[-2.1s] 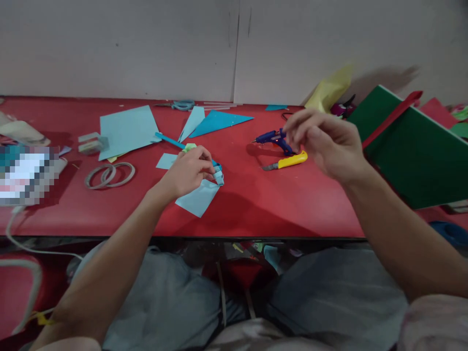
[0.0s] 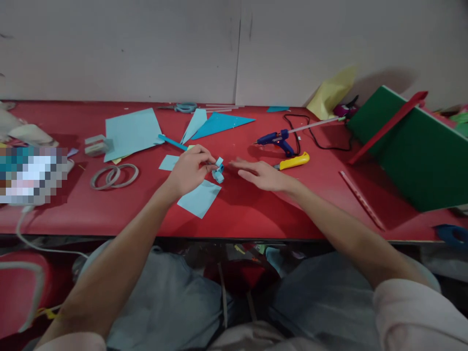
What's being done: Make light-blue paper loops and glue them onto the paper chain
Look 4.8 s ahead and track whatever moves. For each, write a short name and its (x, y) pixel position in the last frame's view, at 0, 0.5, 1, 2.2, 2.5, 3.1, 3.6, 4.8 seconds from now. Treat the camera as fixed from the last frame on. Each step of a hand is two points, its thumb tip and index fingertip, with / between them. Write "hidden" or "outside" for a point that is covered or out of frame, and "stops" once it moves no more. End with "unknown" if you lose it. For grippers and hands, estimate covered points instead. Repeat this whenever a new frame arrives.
paper chain with green flower and blue stick: (195, 151) (202, 157) (205, 158) (204, 158) (203, 158) (205, 159) stops
left hand: (213, 164)/(215, 167) (237, 166)/(230, 175) (246, 173)/(238, 179) (236, 162)/(232, 171) (235, 166)/(235, 164) (238, 171)/(238, 170) (241, 177)/(240, 169) (239, 168)/(239, 172)
right hand: (239, 166)/(230, 177) (235, 168)/(229, 160) (238, 177)/(232, 164) (239, 175)/(236, 163) (242, 171)/(238, 158) (242, 167)/(238, 166) (247, 163)/(245, 169) (238, 185)/(243, 181)

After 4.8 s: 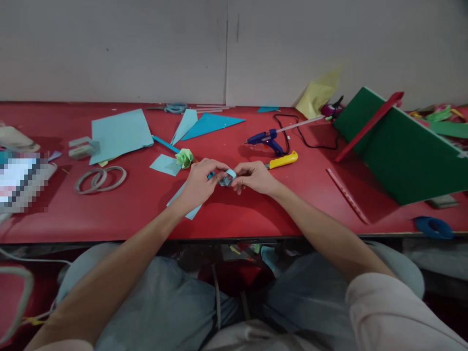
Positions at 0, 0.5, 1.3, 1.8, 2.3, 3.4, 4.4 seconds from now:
left hand: (228, 168)/(229, 173) (235, 179)/(233, 170) (226, 173)/(230, 163) (223, 168)/(226, 171) (232, 183)/(233, 170) (222, 173)/(224, 165) (223, 181)/(225, 163)
right hand: (227, 185)/(232, 181) (229, 185)/(239, 182) (230, 174)/(236, 170) (230, 180)/(234, 177) (231, 185)/(239, 183) (228, 173)/(229, 172) (231, 166)/(233, 167)

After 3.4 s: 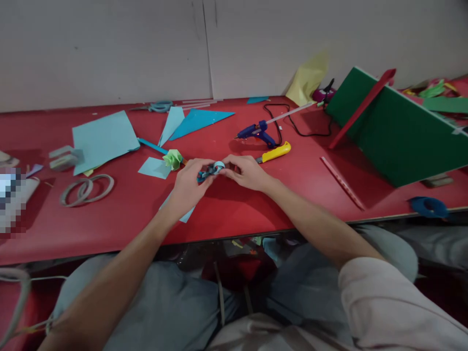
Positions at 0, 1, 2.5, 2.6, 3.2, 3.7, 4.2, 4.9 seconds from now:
paper chain with green flower and blue stick: (184, 163) (183, 163) (184, 163) (179, 158) (175, 156) stops
light-blue paper square: (181, 204) (181, 204) (181, 204) (181, 204) (181, 204) (185, 206) (207, 186) (220, 180)
left hand: (213, 174)/(215, 166) (216, 181)/(216, 162) (147, 162)/(154, 158) (143, 158)/(150, 154) (145, 160)/(148, 159) (191, 205)/(193, 188) (212, 173)/(207, 165) (215, 167)/(213, 164)
right hand: (219, 173)/(222, 171) (222, 166)/(224, 166) (253, 165)/(252, 164) (251, 157)/(249, 155) (241, 148)/(242, 150) (224, 178)/(219, 180) (213, 174)/(217, 178) (224, 166)/(217, 161)

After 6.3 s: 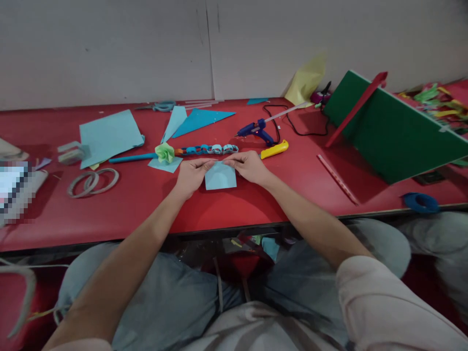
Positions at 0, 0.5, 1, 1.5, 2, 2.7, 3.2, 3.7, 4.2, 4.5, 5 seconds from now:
light-blue paper square: (221, 175) (224, 165) (219, 164) (221, 152) (219, 155) (218, 155) (220, 167) (221, 169) (221, 171) (221, 171) (223, 175)
left hand: (216, 160)/(216, 162) (207, 155)/(210, 147) (206, 164)/(213, 156) (216, 164)/(215, 160) (216, 160)/(202, 144) (215, 154)/(208, 152) (217, 157)/(213, 162) (216, 160)/(214, 158) (217, 158)/(214, 161) (216, 157)/(215, 162) (218, 160)/(217, 164)
right hand: (223, 162)/(220, 165) (227, 153)/(223, 151) (235, 161)/(221, 155) (230, 159)/(222, 147) (226, 160)/(222, 142) (225, 164)/(222, 143) (224, 155)/(225, 156) (225, 157)/(223, 154) (225, 158)/(222, 156) (225, 158)/(222, 157) (220, 161)/(221, 164)

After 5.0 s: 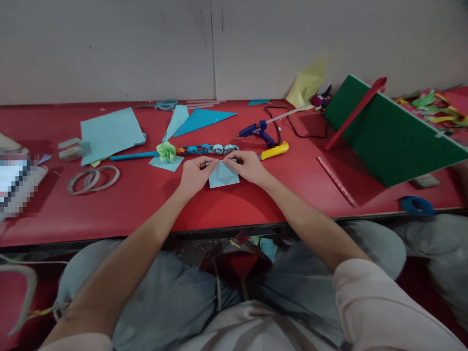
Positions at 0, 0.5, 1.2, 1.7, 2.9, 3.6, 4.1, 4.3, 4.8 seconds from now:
light-blue paper square: (224, 175) (220, 173) (227, 156) (219, 157) (220, 157) (220, 158) (221, 160) (221, 163) (221, 164)
left hand: (219, 160)/(218, 164) (218, 159)/(215, 164) (222, 165)/(224, 160) (220, 157)/(209, 144) (222, 158)/(216, 159) stops
right hand: (221, 161)/(222, 164) (223, 160)/(224, 165) (231, 148)/(232, 147) (225, 157)/(224, 146) (221, 160)/(224, 155) (219, 162)/(225, 158) (222, 157)/(223, 158) (221, 158)/(222, 160) (227, 159)/(218, 158)

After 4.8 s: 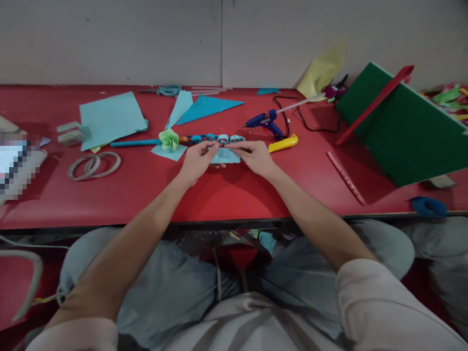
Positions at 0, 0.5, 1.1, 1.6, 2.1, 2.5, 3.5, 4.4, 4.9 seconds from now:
left hand: (220, 144)/(221, 147) (223, 150)/(223, 149) (220, 144)/(214, 138) (229, 142)/(226, 149) (230, 139)/(225, 150) (230, 143)/(221, 156) (221, 143)/(218, 146) (224, 149)/(224, 148) unknown
right hand: (232, 149)/(223, 148) (229, 149)/(226, 150) (225, 150)/(230, 155) (227, 148)/(236, 158) (227, 151)/(241, 164) (230, 146)/(235, 157) (229, 147)/(227, 146) (229, 148)/(226, 151) (227, 149)/(228, 158)

